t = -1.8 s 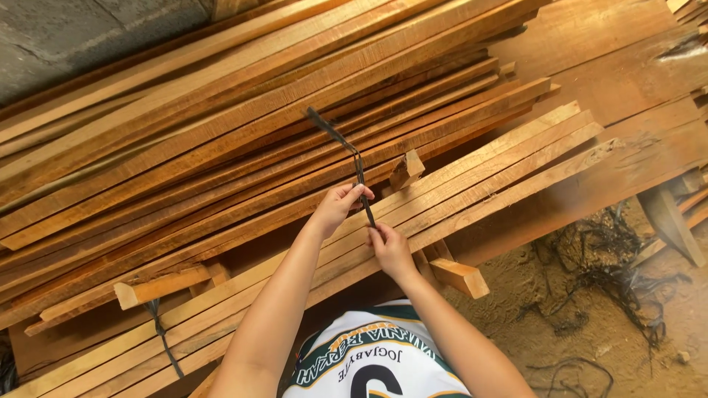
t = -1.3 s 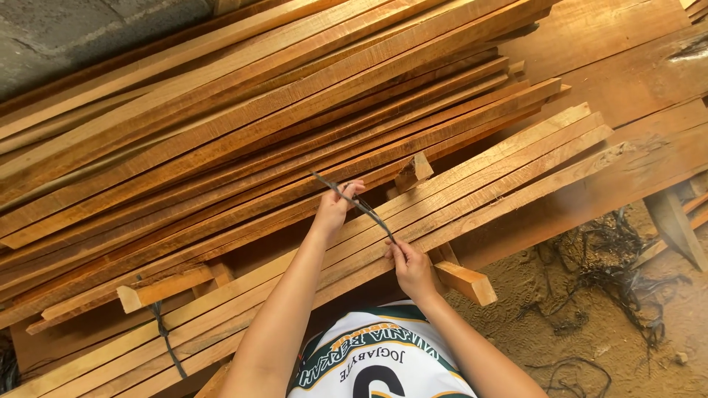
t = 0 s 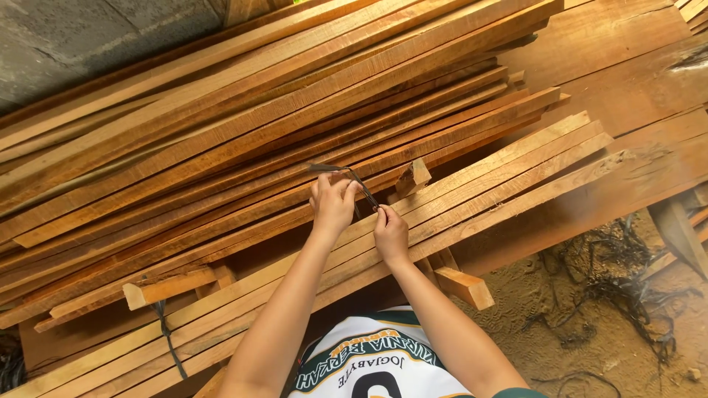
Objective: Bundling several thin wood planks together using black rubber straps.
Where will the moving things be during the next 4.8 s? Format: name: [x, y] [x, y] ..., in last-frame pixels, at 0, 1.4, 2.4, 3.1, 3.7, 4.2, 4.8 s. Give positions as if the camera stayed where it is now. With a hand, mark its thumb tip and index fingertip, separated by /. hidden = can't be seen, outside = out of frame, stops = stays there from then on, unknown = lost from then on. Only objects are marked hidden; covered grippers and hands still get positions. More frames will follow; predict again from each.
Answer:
bundle of thin wood planks: [326, 265] [326, 265] [326, 265] [326, 265] [338, 274] [346, 273] [340, 274]
black rubber strap: [367, 193] [360, 204] [356, 203] [357, 209] [359, 211] [362, 208] [363, 217]
left hand: [355, 183]/[358, 190] [365, 209]/[365, 207] [353, 200]/[358, 211] [364, 208]/[364, 218] [363, 209]/[364, 225] [362, 206]/[369, 216] [354, 205]/[364, 212]
right hand: [379, 211]/[375, 208] [364, 208]/[374, 207] [362, 209]/[360, 216] [367, 221]/[373, 225] [372, 222]/[376, 226] [367, 212]/[366, 220] [372, 242]/[372, 246]

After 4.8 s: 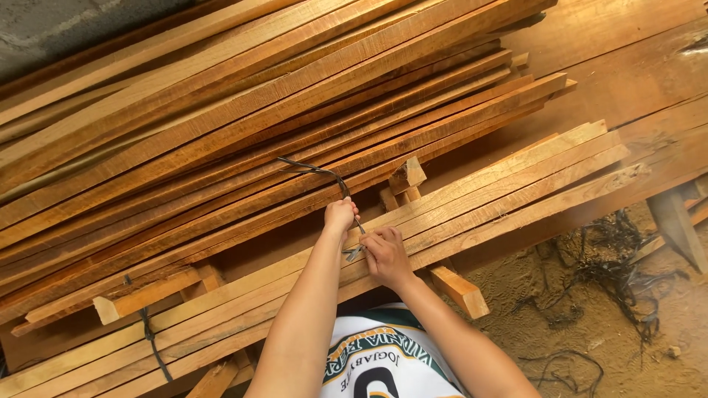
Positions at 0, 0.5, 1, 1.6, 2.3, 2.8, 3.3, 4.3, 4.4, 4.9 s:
black rubber strap: [354, 216] [356, 217] [358, 229] [362, 232] [362, 232] [362, 232] [362, 232] [362, 224] stops
left hand: [346, 200]/[357, 207] [360, 201]/[360, 212] [356, 244]/[353, 225] [354, 296]/[347, 248] [353, 298]/[348, 255] [363, 297]/[348, 255] [353, 282]/[347, 257] [358, 203]/[366, 211] [360, 205]/[368, 210] [356, 201]/[364, 206]
right hand: [362, 245]/[361, 248] [358, 247]/[359, 246] [358, 247]/[359, 246] [360, 243]/[361, 243] [363, 249]/[362, 247] [361, 248]/[361, 246] [362, 250]/[362, 249] [353, 258]/[358, 229] [362, 241]/[360, 220] [359, 238]/[374, 239]

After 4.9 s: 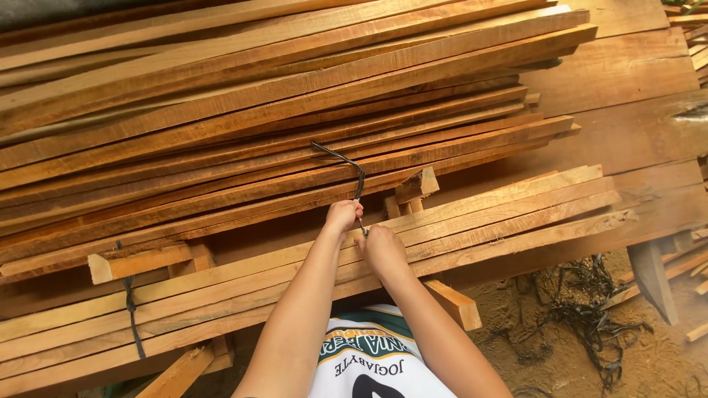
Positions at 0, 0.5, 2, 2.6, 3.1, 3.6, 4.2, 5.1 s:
black rubber strap: [361, 222] [361, 230] [364, 225] [364, 221] [364, 226] [363, 227] [363, 229] [375, 231]
left hand: [357, 203]/[365, 209] [356, 203]/[363, 212] [359, 226]/[362, 221] [358, 222]/[361, 220] [357, 222]/[358, 219] [358, 222]/[358, 220] [356, 226]/[356, 224] [372, 221]/[369, 228]
right hand: [358, 240]/[373, 243] [362, 245]/[369, 257] [358, 218]/[359, 219] [367, 225]/[356, 217] [368, 224]/[364, 224] [365, 226]/[364, 231] [368, 232]/[372, 232] [383, 229]/[380, 229]

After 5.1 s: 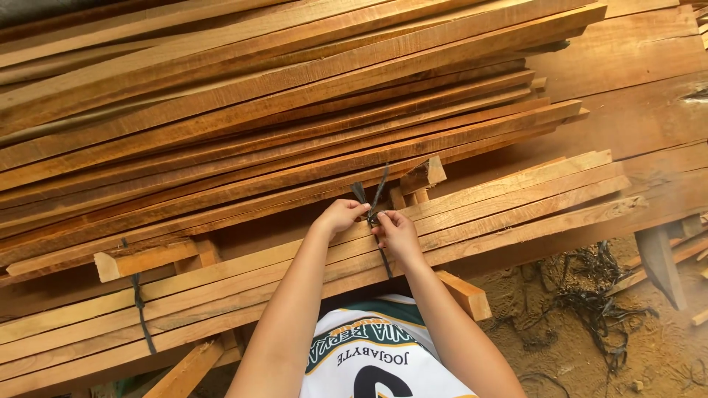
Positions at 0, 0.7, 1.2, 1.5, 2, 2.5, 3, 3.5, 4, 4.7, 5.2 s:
bundle of thin wood planks: [326, 265] [326, 265] [326, 265] [326, 265] [326, 265] [326, 265] [326, 265] [326, 265] [312, 268] stops
left hand: [369, 208]/[367, 216] [357, 192]/[366, 200] [358, 187]/[367, 195] [356, 187]/[365, 197] [361, 192]/[360, 188] [374, 223]/[368, 224] [369, 217]/[370, 215] [304, 260]/[289, 243] [298, 261]/[271, 243] [290, 256]/[274, 240] [290, 260]/[274, 243]
right hand: [379, 215]/[377, 216] [380, 216]/[377, 215] [379, 221]/[374, 222] [375, 229]/[372, 231] [363, 199]/[366, 198] [359, 191]/[358, 202] [365, 156]/[359, 160] [314, 257]/[332, 235] [322, 247]/[331, 226] [324, 251]/[328, 226] [326, 252]/[329, 229]

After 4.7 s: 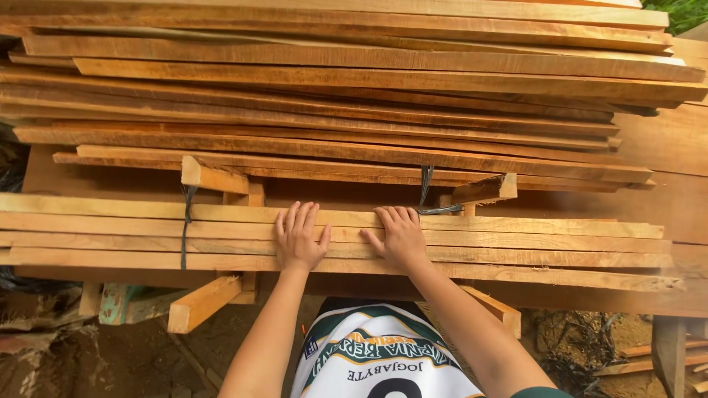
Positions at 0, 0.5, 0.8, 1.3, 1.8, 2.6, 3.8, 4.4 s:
bundle of thin wood planks: [345, 243] [345, 247] [344, 244] [342, 247] [347, 240] [348, 233] [345, 253] [340, 264]
left hand: [329, 227]/[317, 207] [327, 231]/[316, 210] [327, 229]/[318, 208] [327, 233]/[318, 210] [335, 275]/[317, 214] [326, 271]/[327, 206] [323, 274]/[311, 235] [327, 282]/[319, 245]
right hand: [365, 231]/[375, 210] [367, 233]/[376, 213] [367, 232]/[377, 212] [370, 229]/[377, 211] [364, 266]/[374, 214] [376, 273]/[367, 211] [358, 274]/[383, 235] [363, 286]/[376, 249]

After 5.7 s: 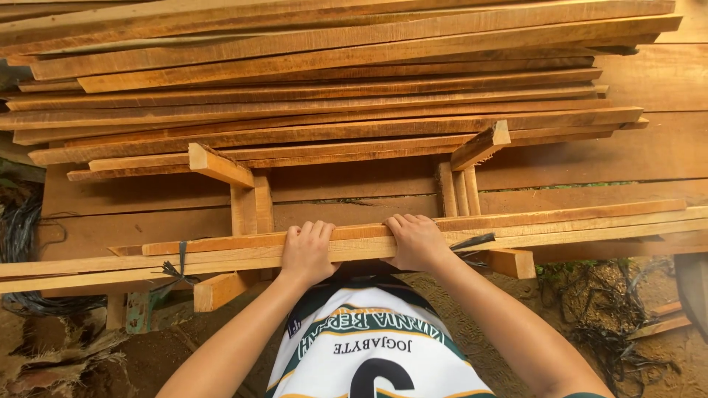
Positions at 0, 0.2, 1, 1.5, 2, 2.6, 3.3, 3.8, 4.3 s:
bundle of thin wood planks: [356, 244] [357, 245] [354, 248] [360, 253] [305, 252] [290, 254] [290, 250] [339, 247] [351, 241]
left hand: [334, 263]/[331, 230] [340, 264]/[336, 226] [361, 234]/[381, 235] [364, 284]/[363, 269] [175, 291]/[213, 277] [168, 283]/[192, 275] [200, 275]/[210, 267] [305, 267]/[315, 270] [325, 226]/[335, 237]
right hand: [387, 260]/[388, 224] [380, 259]/[387, 222] [378, 240]/[386, 234] [374, 227]/[381, 217] [161, 224]/[186, 229] [155, 245]/[190, 238] [200, 229]/[210, 220] [365, 211]/[390, 223] [364, 210]/[384, 227]

